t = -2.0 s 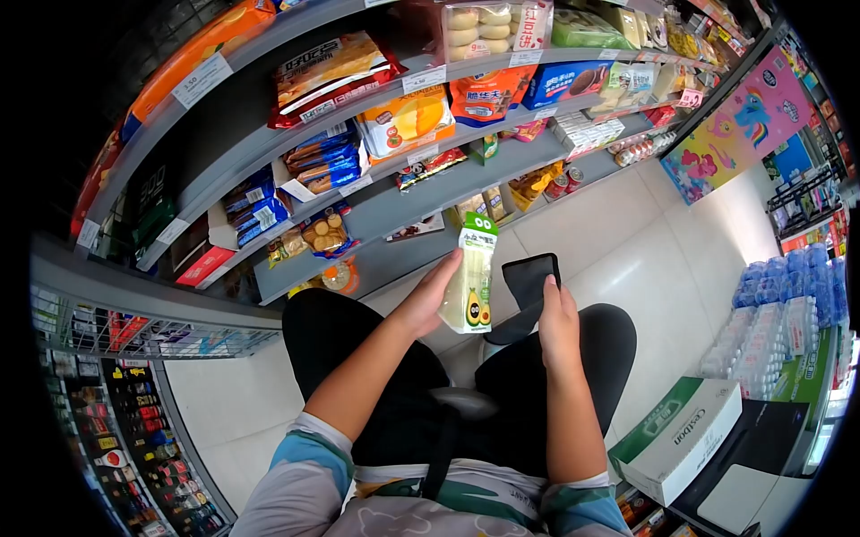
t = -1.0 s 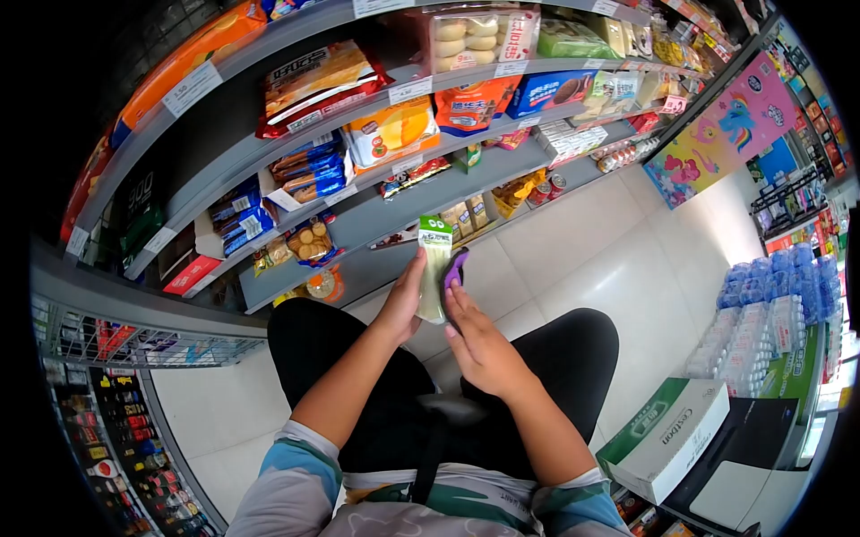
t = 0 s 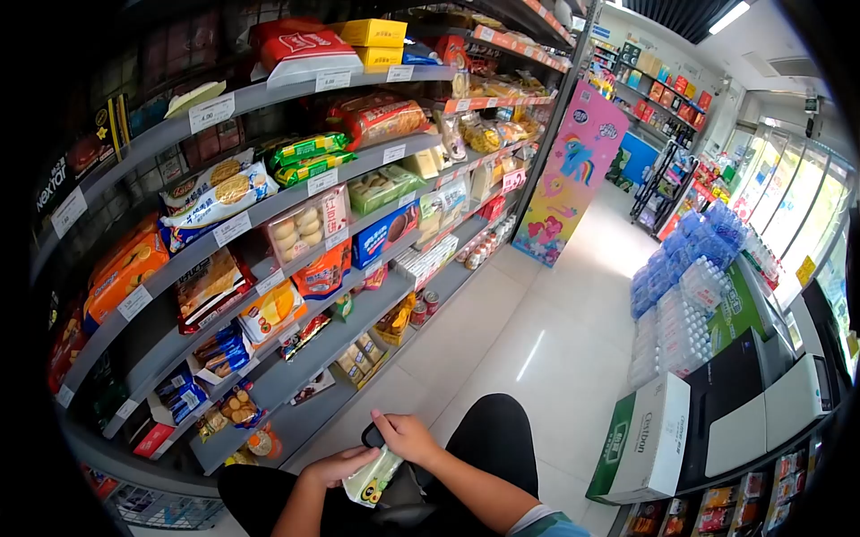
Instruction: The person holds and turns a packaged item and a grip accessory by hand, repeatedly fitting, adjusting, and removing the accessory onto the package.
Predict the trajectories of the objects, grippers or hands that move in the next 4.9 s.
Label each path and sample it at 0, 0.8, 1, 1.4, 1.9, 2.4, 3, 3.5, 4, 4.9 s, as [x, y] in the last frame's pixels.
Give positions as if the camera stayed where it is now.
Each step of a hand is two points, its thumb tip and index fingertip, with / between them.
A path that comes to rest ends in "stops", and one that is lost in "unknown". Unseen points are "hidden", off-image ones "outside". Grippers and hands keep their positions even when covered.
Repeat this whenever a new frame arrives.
green avocado sandwich package: [374, 475] [373, 467] [367, 462] [368, 456] [337, 432] [350, 418] [341, 412] [331, 416] stops
gray and purple fabric grip: [375, 435] [365, 424] [358, 412] [378, 392] [384, 414] [388, 406] [381, 448] [377, 453] [374, 449] [370, 459]
left hand: [374, 450]/[384, 456] [361, 446]/[377, 454] [356, 442]/[369, 446] [347, 445]/[358, 447] [312, 424]/[335, 420] [325, 409]/[345, 401] [316, 408]/[337, 401] [309, 414]/[332, 402] [304, 416]/[327, 402] [314, 417]/[333, 405]
right hand: [374, 412]/[383, 431] [371, 391]/[375, 416] [361, 381]/[367, 408] [385, 352]/[371, 368] [380, 375]/[369, 378] [384, 370]/[376, 373] [362, 423]/[342, 416] [359, 430]/[342, 431] [361, 423]/[343, 419] [355, 434]/[335, 422]

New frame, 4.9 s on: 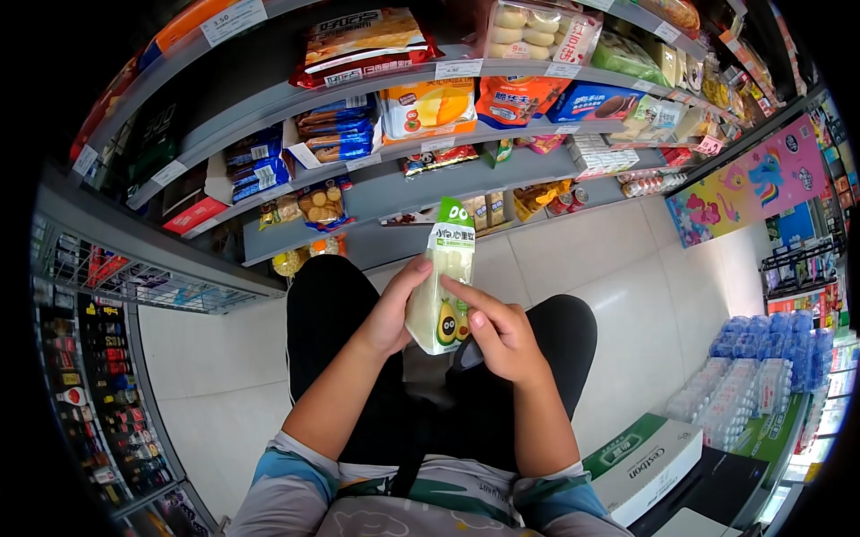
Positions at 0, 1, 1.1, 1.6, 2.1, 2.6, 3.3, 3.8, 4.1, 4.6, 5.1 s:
gray and purple fabric grip: [466, 354] [467, 353] [467, 353] [472, 350] [473, 349] [472, 342] [465, 353] [468, 349] [473, 343] [478, 339] [515, 274]
left hand: [424, 262]/[454, 258] [417, 260]/[449, 257] [417, 261]/[448, 257] [412, 258]/[449, 254] [413, 257]/[449, 255] [410, 258]/[448, 255] [418, 262]/[449, 255] [414, 258]/[446, 255] [410, 256]/[447, 254] [405, 258]/[442, 253] [435, 260]/[443, 248]
right hand: [469, 313]/[449, 283] [478, 309]/[451, 289] [475, 308]/[451, 289] [478, 310]/[452, 294] [477, 307]/[451, 293] [484, 296]/[459, 286] [471, 307]/[449, 285] [477, 302]/[453, 288] [479, 307]/[453, 299] [502, 274]/[472, 273] [549, 260]/[535, 248]

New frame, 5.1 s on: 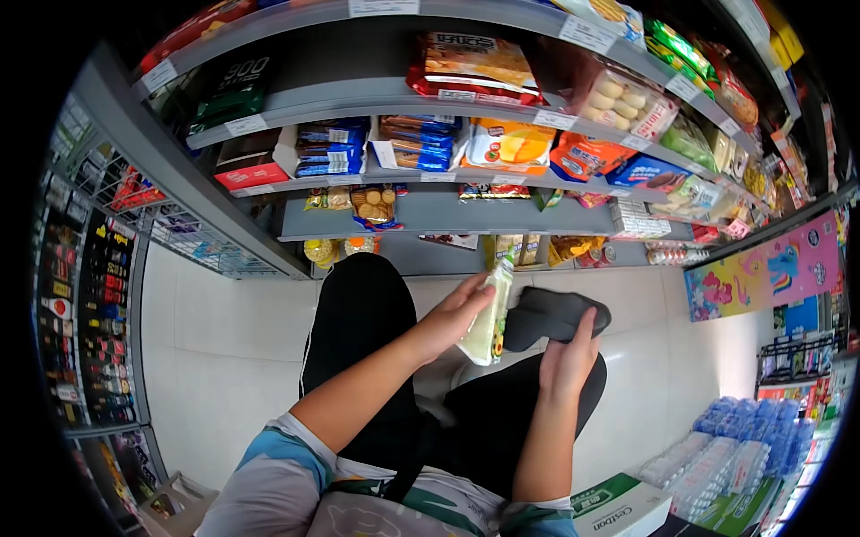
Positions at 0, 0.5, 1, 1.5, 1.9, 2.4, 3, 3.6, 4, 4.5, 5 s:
green avocado sandwich package: [490, 309] [443, 270] [476, 346] [457, 300] [432, 277] [478, 346] [476, 366] [440, 287] [472, 348] [436, 273] [444, 280]
gray and purple fabric grip: [552, 315] [466, 312] [513, 303] [469, 329] [443, 342] [490, 296] [519, 321] [428, 357] [492, 308] [463, 348] [445, 371]
left hand: [492, 287]/[494, 277] [431, 252]/[441, 244] [497, 314]/[500, 303] [454, 273]/[465, 264] [417, 256]/[427, 250] [491, 324]/[496, 294] [499, 348]/[508, 333] [436, 267]/[445, 252] [482, 323]/[487, 303] [412, 257]/[434, 249] [453, 288]/[444, 253]
right hand: [586, 310]/[575, 296] [468, 339]/[467, 300] [514, 312]/[507, 294] [473, 337]/[473, 301] [457, 353]/[456, 313] [500, 317]/[505, 287] [524, 319]/[506, 313] [447, 353]/[456, 309] [504, 314]/[498, 285] [488, 324]/[476, 318] [478, 320]/[451, 321]

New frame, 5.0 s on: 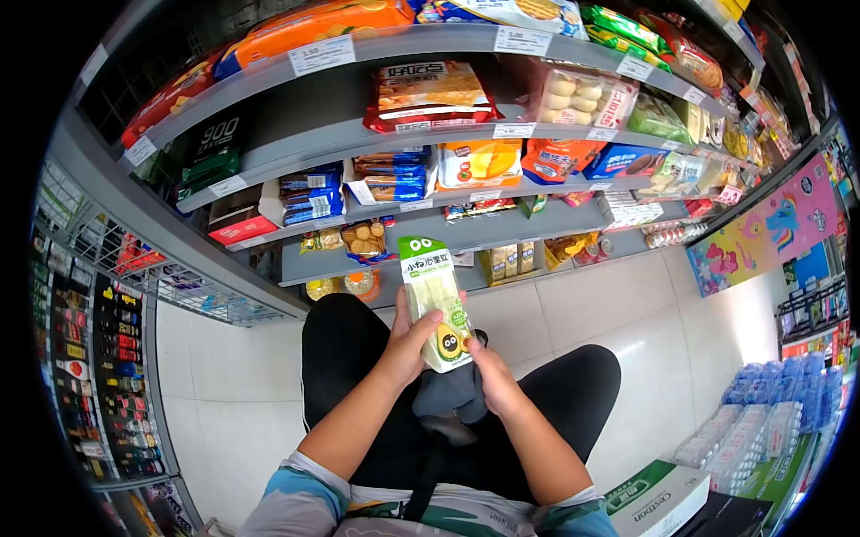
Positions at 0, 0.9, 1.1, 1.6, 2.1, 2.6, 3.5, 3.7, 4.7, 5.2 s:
green avocado sandwich package: [435, 303] [467, 289] [464, 305] [446, 302] [432, 302] [438, 305] [450, 314] [450, 315] [470, 330] [470, 331]
gray and purple fabric grip: [451, 389] [498, 349] [495, 346] [486, 353] [478, 371] [481, 374] [512, 353] [515, 346] [512, 324] [507, 333]
left hand: [442, 311]/[431, 278] [463, 312]/[452, 288] [462, 312]/[455, 290] [432, 298]/[449, 285] [431, 300]/[446, 283] [435, 312]/[457, 288] [448, 331]/[475, 302] [448, 331]/[475, 303] [454, 307]/[479, 312] [453, 306]/[479, 316]
right hand: [475, 336]/[451, 341] [477, 336]/[494, 315] [467, 345]/[502, 309] [460, 354]/[489, 313] [479, 338]/[491, 326] [489, 332]/[475, 341] [553, 314]/[526, 313] [559, 314]/[531, 309] [514, 331]/[498, 324] [524, 326]/[508, 313]

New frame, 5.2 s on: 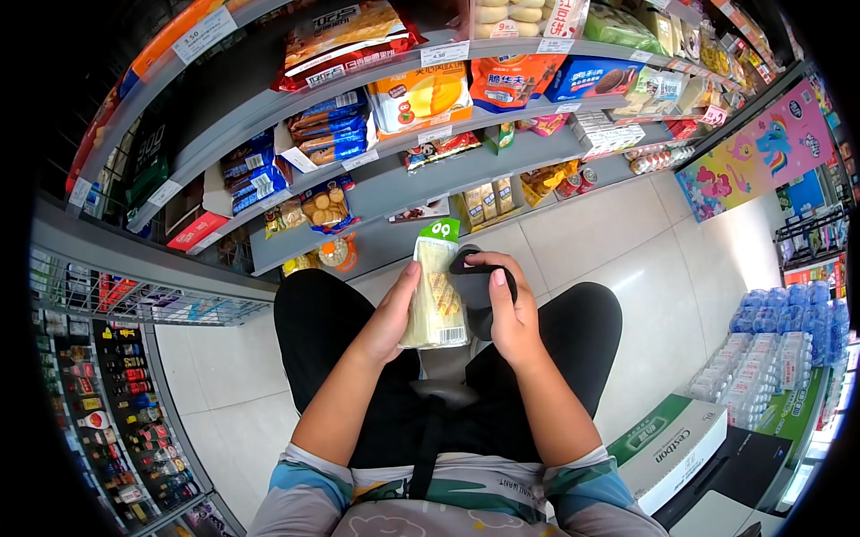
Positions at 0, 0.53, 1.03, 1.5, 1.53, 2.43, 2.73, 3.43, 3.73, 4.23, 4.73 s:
green avocado sandwich package: [437, 286] [431, 317] [446, 349] [456, 361] [456, 361] [439, 303] [440, 310] [427, 282] [430, 286] [445, 305] [453, 358]
gray and purple fabric grip: [477, 283] [450, 268] [457, 269] [483, 292] [483, 291] [489, 263] [457, 265] [460, 270] [472, 276] [480, 271] [475, 291]
left hand: [411, 261]/[446, 268] [429, 271]/[442, 257] [455, 314]/[464, 299] [470, 329]/[481, 341] [470, 329]/[481, 342] [427, 274]/[455, 286] [433, 277]/[456, 279] [399, 264]/[430, 259] [405, 268]/[440, 268] [436, 278]/[449, 258] [467, 325]/[484, 336]
right hand: [494, 273]/[476, 260] [448, 302]/[438, 263] [468, 269]/[458, 285] [501, 261]/[492, 286] [503, 261]/[494, 287] [516, 254]/[488, 270] [472, 272]/[458, 264] [474, 282]/[459, 258] [485, 274]/[468, 255] [503, 266]/[474, 246] [484, 273]/[478, 288]

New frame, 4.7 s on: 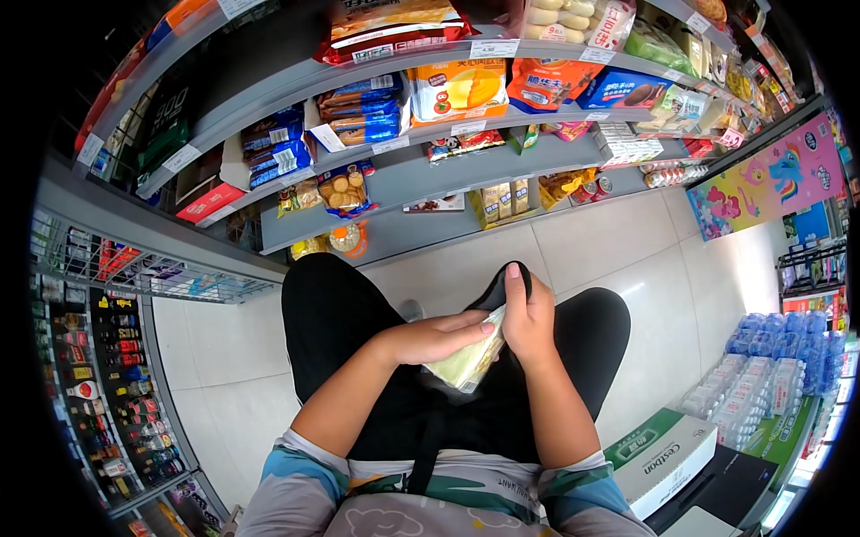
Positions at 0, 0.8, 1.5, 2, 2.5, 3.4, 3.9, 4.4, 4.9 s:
green avocado sandwich package: [470, 353] [475, 350] [457, 301] [463, 331] [432, 290] [458, 306] [421, 267] [419, 263] [465, 311]
gray and purple fabric grip: [499, 287] [522, 291] [483, 259] [469, 264] [439, 259] [467, 254] [437, 299] [447, 293] [469, 257]
left hand: [490, 322]/[502, 334] [490, 329]/[500, 338] [457, 270]/[465, 259] [478, 298]/[483, 285] [421, 250]/[439, 240] [457, 275]/[454, 262] [411, 242]/[420, 229] [406, 242]/[417, 230] [467, 282]/[472, 266]
right hand: [510, 270]/[502, 285] [561, 254]/[546, 281] [510, 265]/[490, 261] [494, 273]/[479, 272] [452, 308]/[441, 268] [477, 274]/[462, 273] [455, 292]/[438, 266] [459, 293]/[442, 268] [494, 262]/[466, 284]

